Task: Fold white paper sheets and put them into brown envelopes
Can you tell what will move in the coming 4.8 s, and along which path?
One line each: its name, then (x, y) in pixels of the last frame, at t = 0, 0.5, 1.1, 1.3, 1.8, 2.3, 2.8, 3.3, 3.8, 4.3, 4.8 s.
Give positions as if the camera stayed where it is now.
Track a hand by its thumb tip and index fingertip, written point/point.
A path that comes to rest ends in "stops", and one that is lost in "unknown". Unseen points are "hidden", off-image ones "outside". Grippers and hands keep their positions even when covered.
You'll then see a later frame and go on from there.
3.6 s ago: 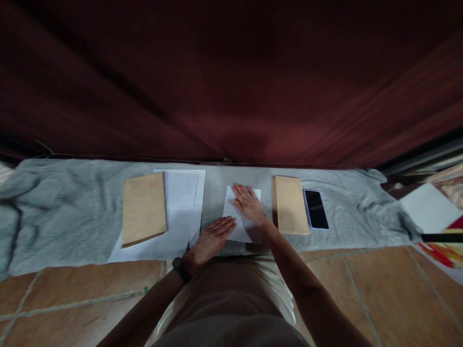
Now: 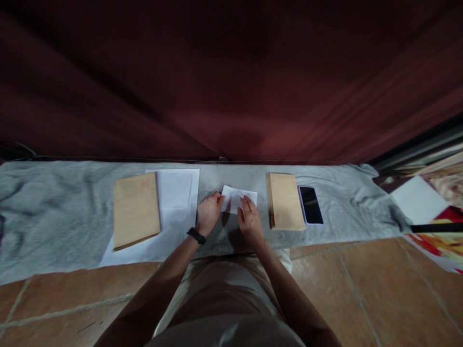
left hand: (223, 197)/(220, 201) (227, 199)/(227, 194) (233, 207)/(234, 191) (229, 204)/(231, 190) (225, 204)/(223, 190) (229, 223)/(236, 207) (226, 225)/(225, 208) (237, 215)/(237, 199) (237, 205)/(238, 192) (229, 207)/(226, 192) (221, 208)/(221, 197)
right hand: (240, 209)/(241, 199) (236, 212)/(241, 199) (230, 201)/(231, 189) (234, 202)/(237, 190) (244, 208)/(251, 195) (232, 223)/(234, 206) (240, 230)/(246, 213) (243, 230)/(249, 214) (239, 218)/(241, 205) (244, 210)/(252, 197) (238, 209)/(241, 196)

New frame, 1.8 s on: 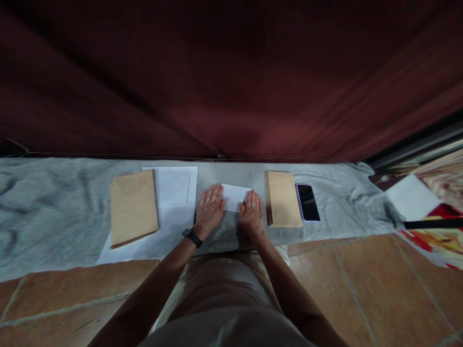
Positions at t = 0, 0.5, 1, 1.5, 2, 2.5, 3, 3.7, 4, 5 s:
left hand: (223, 201)/(221, 188) (228, 221)/(234, 205) (224, 223)/(223, 206) (236, 212)/(235, 197) (235, 203)/(236, 190) (227, 204)/(224, 190) (219, 205)/(219, 195) (219, 204)/(219, 197) (223, 202)/(222, 203) (218, 202)/(216, 187)
right hand: (242, 205)/(249, 193) (230, 220)/(232, 204) (238, 227)/(244, 210) (241, 227)/(247, 211) (237, 215)/(239, 202) (242, 207)/(250, 195) (236, 207)/(239, 194) (241, 205)/(247, 192) (244, 208)/(251, 195) (233, 218)/(224, 224)

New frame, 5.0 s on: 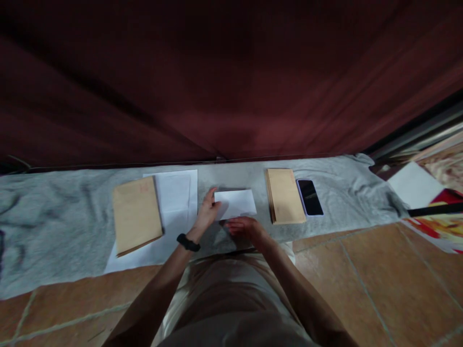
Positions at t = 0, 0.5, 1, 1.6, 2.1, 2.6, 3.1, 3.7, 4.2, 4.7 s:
left hand: (220, 203)/(218, 188) (216, 200)/(214, 188) (247, 212)/(245, 197) (230, 209)/(226, 194) (229, 209)/(227, 194) (248, 216)/(251, 203) (247, 206)/(250, 194) (244, 218)/(246, 203) (229, 222)/(226, 205) (233, 225)/(232, 208)
right hand: (236, 218)/(227, 225) (243, 211)/(245, 198) (246, 214)/(243, 198) (241, 210)/(241, 197) (242, 208)/(245, 194) (250, 228)/(244, 218) (250, 227)/(244, 214) (249, 227)/(244, 215) (249, 225)/(243, 214) (243, 205)/(242, 194)

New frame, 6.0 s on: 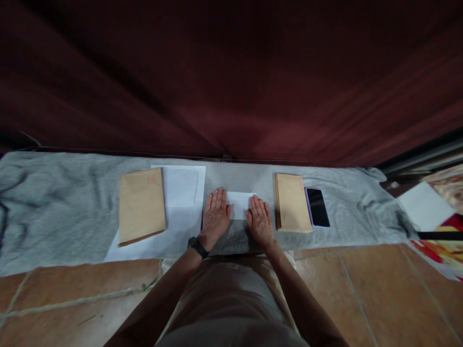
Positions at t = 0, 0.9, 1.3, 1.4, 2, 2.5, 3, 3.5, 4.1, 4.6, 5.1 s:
left hand: (230, 207)/(226, 192) (252, 208)/(253, 194) (238, 206)/(235, 191) (233, 206)/(230, 191) (245, 224)/(245, 208) (246, 225)/(248, 211) (250, 230)/(253, 216) (242, 230)/(238, 211) (219, 224)/(213, 206) (148, 213)/(122, 208) (145, 213)/(122, 212)
right hand: (248, 213)/(251, 199) (258, 224)/(251, 211) (260, 223)/(251, 212) (260, 223)/(251, 212) (256, 221)/(250, 211) (246, 209)/(243, 196) (252, 211)/(252, 196) (251, 222)/(252, 206) (242, 221)/(239, 207) stops

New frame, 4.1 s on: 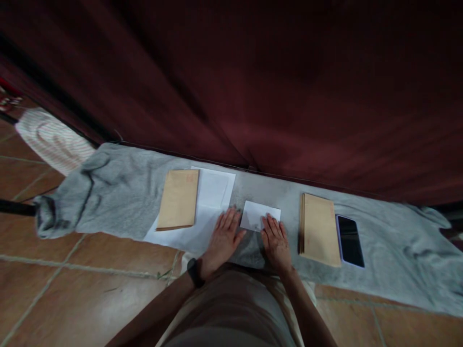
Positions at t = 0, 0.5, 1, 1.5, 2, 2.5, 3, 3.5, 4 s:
brown envelope: (179, 198) (179, 196) (180, 196) (181, 197) (223, 199) (239, 214) (241, 218) (226, 231) (238, 239)
left hand: (241, 231)/(238, 212) (183, 206)/(165, 197) (180, 206)/(163, 201) (181, 202)/(167, 197) (207, 210)/(206, 211) (234, 224)/(230, 219) (216, 213)/(207, 221) (238, 246)/(245, 213) (242, 263)/(253, 221)
right hand: (263, 233)/(262, 219) (264, 233)/(263, 219) (264, 233)/(263, 219) (263, 234)/(263, 219) (262, 235)/(262, 221) (273, 233)/(262, 225) (263, 236)/(259, 234) (256, 232)/(253, 238) (269, 232)/(262, 237)

